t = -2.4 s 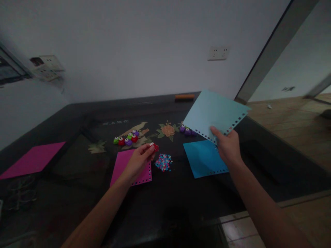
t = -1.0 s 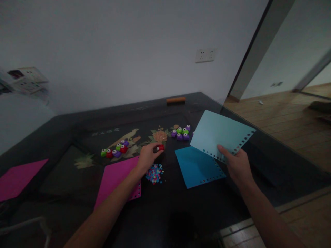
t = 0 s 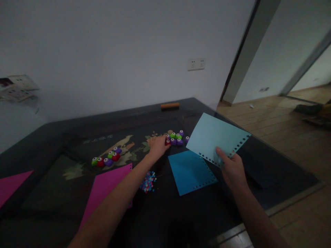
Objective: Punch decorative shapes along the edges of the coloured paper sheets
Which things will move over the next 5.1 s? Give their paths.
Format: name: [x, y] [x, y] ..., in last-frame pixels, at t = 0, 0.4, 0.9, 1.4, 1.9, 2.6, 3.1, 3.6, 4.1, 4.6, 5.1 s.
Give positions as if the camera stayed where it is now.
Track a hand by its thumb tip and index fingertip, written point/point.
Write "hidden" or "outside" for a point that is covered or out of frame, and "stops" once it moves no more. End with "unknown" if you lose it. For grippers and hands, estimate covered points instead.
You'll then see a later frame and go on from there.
light blue punched paper sheet: [216, 138] [213, 139] [189, 157] [184, 158] [192, 152] [193, 166] [190, 167] stops
left hand: [170, 145]/[168, 141] [166, 145]/[166, 140] [170, 163]/[171, 170] [167, 168]/[165, 173] [168, 174]/[169, 177] [168, 190]/[176, 179] [170, 191]/[178, 177] [168, 192]/[178, 179] [169, 192]/[179, 179] [168, 194]/[180, 179] [95, 170]/[102, 164]
right hand: [216, 147]/[217, 145] [213, 149]/[214, 146] [193, 162]/[194, 161] [197, 158]/[198, 157] [204, 154]/[205, 152] [203, 161]/[205, 156] [202, 163]/[204, 156] [202, 162]/[204, 155] [205, 162]/[205, 158] [205, 162]/[205, 158] [205, 160]/[207, 155]

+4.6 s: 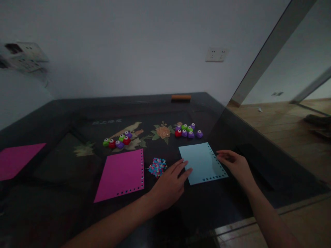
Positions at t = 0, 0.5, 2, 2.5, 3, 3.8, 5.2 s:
pink punched paper sheet: [122, 173] [122, 173] [121, 173] [120, 172] [125, 157] [131, 153] [130, 150]
left hand: [180, 182]/[193, 170] [109, 151]/[115, 146] [119, 171]/[119, 153] [116, 162]/[114, 150] [114, 152]/[119, 152] [128, 170]/[130, 168] [131, 169]/[127, 177]
right hand: [217, 157]/[217, 154] [218, 156]/[219, 151] [141, 154]/[139, 152] [137, 153]/[139, 154] [142, 140]/[146, 142] [144, 132]/[147, 134] [149, 124]/[148, 128]

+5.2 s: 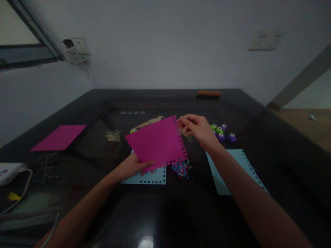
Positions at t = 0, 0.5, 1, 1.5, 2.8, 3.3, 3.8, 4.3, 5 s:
pink punched paper sheet: [157, 143] [118, 120] [98, 119] [101, 119] [113, 121] [156, 137] [160, 142] [162, 143] [163, 143]
green craft punch: [146, 130] [146, 130] [146, 130] [146, 130] [156, 132] [191, 161] [190, 162] [190, 165] [188, 168]
left hand: [157, 162]/[152, 168] [132, 135]/[132, 141] [120, 130]/[119, 133] [122, 130]/[123, 135] [131, 135]/[134, 142] [170, 152]/[171, 162] [175, 163]/[176, 175] [175, 166]/[172, 182] [176, 168]/[173, 184]
right hand: [180, 118]/[178, 123] [176, 124]/[174, 129] [158, 132]/[158, 136] [148, 129]/[148, 126] [153, 134]/[155, 129] [190, 161]/[188, 152] [191, 166]/[189, 157] [189, 167]/[186, 161] [186, 172]/[185, 162]

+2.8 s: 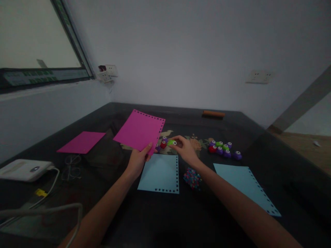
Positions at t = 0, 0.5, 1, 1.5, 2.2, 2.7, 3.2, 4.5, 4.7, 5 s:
pink punched paper sheet: [141, 132] [175, 148] [176, 153] [177, 154] [178, 154] [180, 158] [179, 162] [181, 160] stops
green craft punch: [172, 143] [205, 171] [205, 172] [204, 174] [203, 176] [203, 178] stops
left hand: [153, 144]/[154, 150] [186, 162]/[187, 171] [190, 173]/[190, 185] [189, 176]/[187, 191] [190, 178]/[188, 193] [190, 182]/[187, 194] [186, 188]/[185, 187] [192, 183]/[185, 195] stops
right hand: [169, 145]/[170, 141] [204, 171]/[200, 164] [204, 176]/[201, 168] [203, 176]/[199, 171] [201, 181]/[198, 173] [200, 186]/[197, 176] stops

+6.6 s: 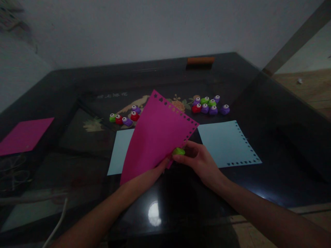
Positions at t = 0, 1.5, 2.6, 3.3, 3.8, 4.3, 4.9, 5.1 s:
pink punched paper sheet: [157, 135] [141, 131] [134, 125] [131, 126] [134, 128] [147, 126] [145, 121] [146, 120]
green craft punch: [178, 152] [177, 146] [179, 145] [182, 141] [185, 141] [190, 136] [224, 105] [210, 116]
left hand: [166, 157]/[164, 157] [163, 149]/[159, 161] [159, 145]/[156, 158] [159, 145]/[159, 156] [158, 145]/[159, 155] [158, 147]/[157, 150] [160, 146]/[159, 154] [161, 147]/[160, 153]
right hand: [172, 159]/[173, 149] [175, 151]/[172, 140] [180, 142]/[171, 145] [182, 141]/[175, 139] [181, 149]/[180, 132] [186, 142]/[186, 131] [221, 110]/[222, 102] [209, 118]/[209, 112]

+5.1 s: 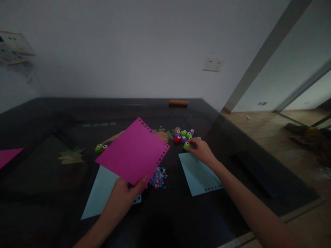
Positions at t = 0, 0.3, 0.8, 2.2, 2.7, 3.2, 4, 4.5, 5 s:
pink punched paper sheet: [134, 151] [136, 153] [144, 149] [163, 154] [203, 156] [203, 167] [203, 171] stops
left hand: [147, 176]/[145, 183] [148, 177]/[146, 184] [147, 174]/[144, 182] [152, 177]/[151, 165] [177, 185]/[183, 168] [184, 194]/[190, 178] [186, 195]/[191, 180] stops
right hand: [187, 148]/[186, 143] [187, 147]/[185, 142] [190, 144]/[188, 139] [181, 156]/[183, 155] [218, 159]/[217, 151] [217, 164]/[215, 156] [218, 164]/[217, 156] [217, 163]/[216, 159] [217, 163]/[216, 159]

